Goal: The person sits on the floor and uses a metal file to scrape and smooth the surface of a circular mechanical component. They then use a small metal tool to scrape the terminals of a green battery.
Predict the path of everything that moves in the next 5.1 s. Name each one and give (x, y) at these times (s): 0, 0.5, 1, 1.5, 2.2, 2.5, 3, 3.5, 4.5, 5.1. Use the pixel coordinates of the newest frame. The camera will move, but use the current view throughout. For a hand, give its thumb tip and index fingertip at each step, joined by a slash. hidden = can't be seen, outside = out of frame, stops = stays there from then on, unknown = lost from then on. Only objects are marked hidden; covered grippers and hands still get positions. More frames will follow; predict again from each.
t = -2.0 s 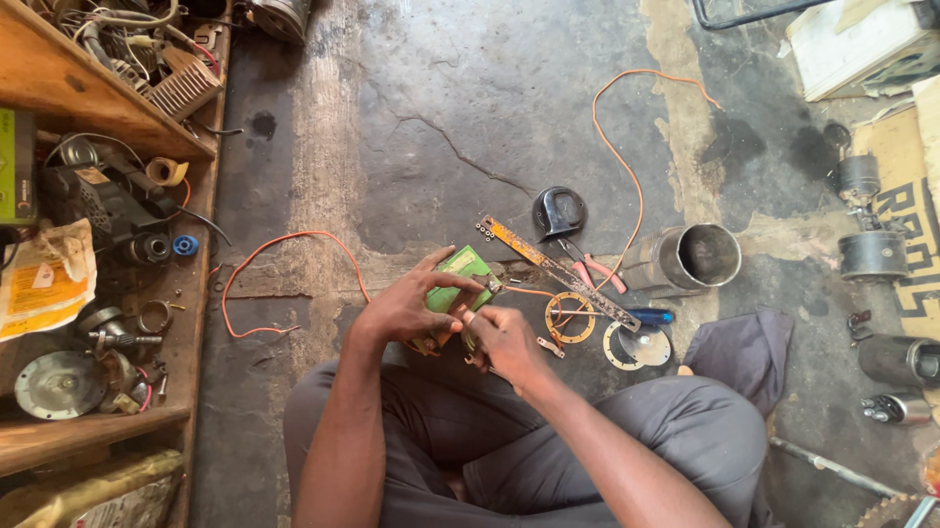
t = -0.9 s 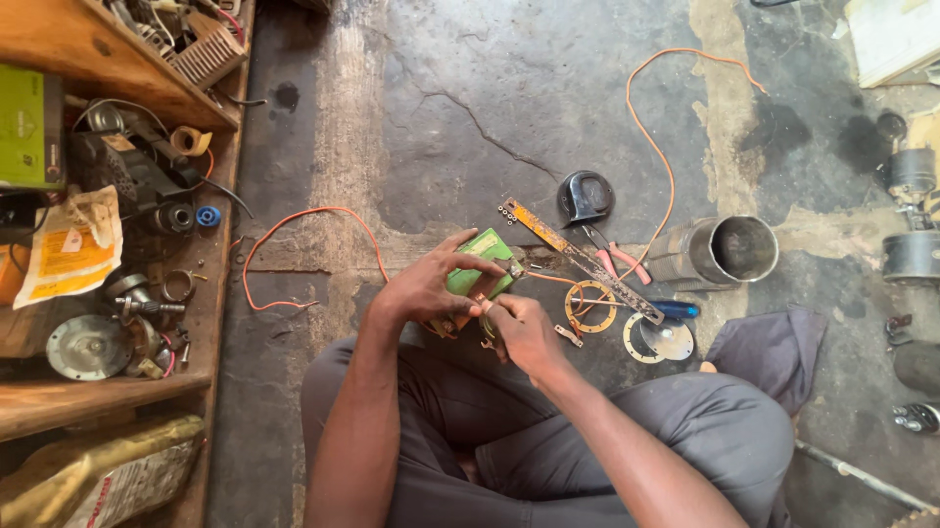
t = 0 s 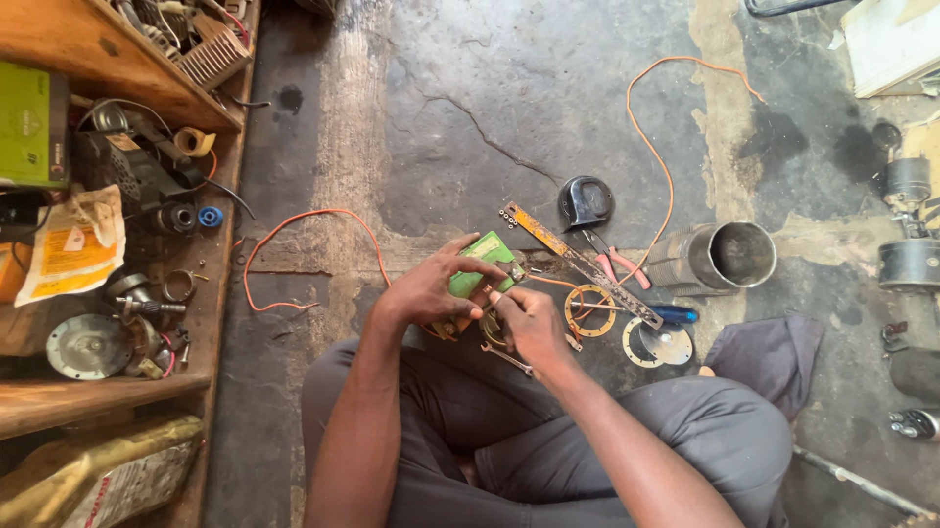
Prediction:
small flat metal piece: (489, 293) (492, 299) (479, 302) (479, 304) (507, 290) (559, 276) (556, 269) (535, 280) (518, 296) (522, 293)
left hand: (475, 325)/(502, 275) (475, 327)/(503, 274) (473, 327)/(502, 275) (472, 327)/(503, 275) (474, 327)/(502, 275) (476, 325)/(502, 274) (476, 328)/(502, 273) (482, 326)/(504, 272) (511, 307)/(523, 283) (508, 301)/(517, 285)
right hand: (488, 298)/(480, 317) (489, 299)/(488, 321) (487, 301)/(486, 322) (487, 300)/(487, 324) (502, 296)/(502, 318) (570, 272)/(571, 314) (570, 270)/(571, 307) (554, 288)/(543, 320) (530, 305)/(517, 331) (535, 297)/(520, 325)

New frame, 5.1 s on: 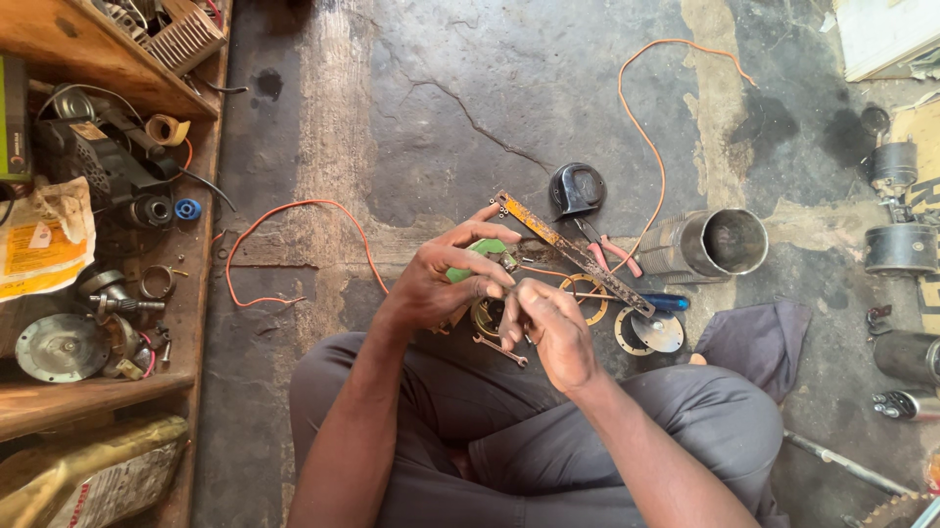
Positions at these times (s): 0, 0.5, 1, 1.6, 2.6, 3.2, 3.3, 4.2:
small flat metal piece: (515, 286) (512, 286) (510, 283) (502, 280) (471, 297) (469, 295) (472, 294) (481, 286)
left hand: (501, 294)/(510, 278) (503, 299)/(517, 275) (501, 291)/(512, 273) (492, 280)/(505, 264) (469, 311)/(496, 272) (468, 315)/(495, 273) stops
right hand: (528, 289)/(513, 318) (524, 296)/(520, 315) (525, 288)/(512, 311) (518, 289)/(513, 298) (480, 299)/(472, 313) (478, 296)/(473, 313) (478, 293)/(472, 312) (482, 290)/(484, 310)

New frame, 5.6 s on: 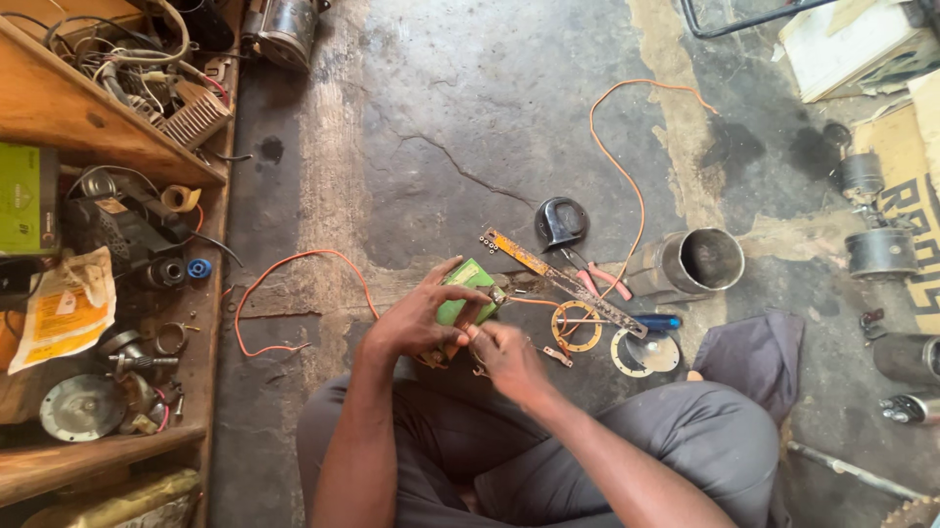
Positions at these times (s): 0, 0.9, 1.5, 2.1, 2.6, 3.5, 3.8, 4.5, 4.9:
small flat metal piece: (466, 329) (467, 329) (482, 320) (487, 308) (485, 309) (482, 325) (484, 316) stops
left hand: (465, 351)/(488, 298) (467, 348)/(487, 297) (467, 347)/(488, 295) (469, 347)/(471, 268) (469, 347)/(492, 283) (466, 344)/(494, 306) stops
right hand: (474, 326)/(475, 349) (475, 328)/(483, 345) (475, 321)/(481, 344) (490, 313)/(498, 338) (487, 315)/(495, 339) (480, 327)/(476, 339) (484, 327)/(478, 337) (485, 327)/(483, 341) (484, 327)/(485, 342)

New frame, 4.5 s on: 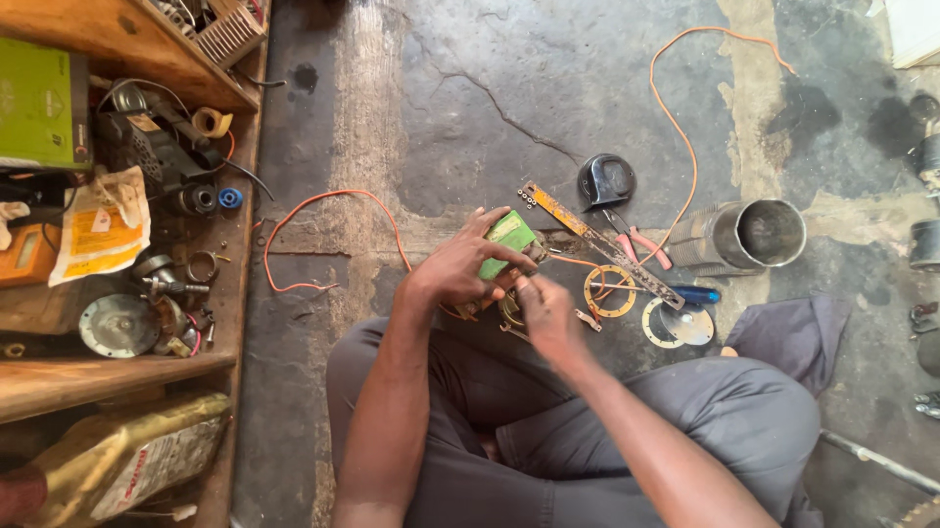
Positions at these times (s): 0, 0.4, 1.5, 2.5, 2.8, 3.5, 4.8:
small flat metal piece: (519, 279) (518, 277) (553, 286) (552, 286) (553, 285) (554, 284) (510, 279)
left hand: (493, 298)/(530, 266) (496, 299)/(531, 267) (538, 289)/(545, 285) (546, 289)/(546, 285) (547, 288)/(547, 286) (545, 284)/(545, 282) (497, 297)/(527, 266)
right hand: (517, 286)/(511, 300) (515, 286)/(512, 301) (566, 288)/(565, 330) (564, 288)/(562, 330) (567, 288)/(564, 330) (574, 280)/(566, 324) (516, 285)/(514, 308)

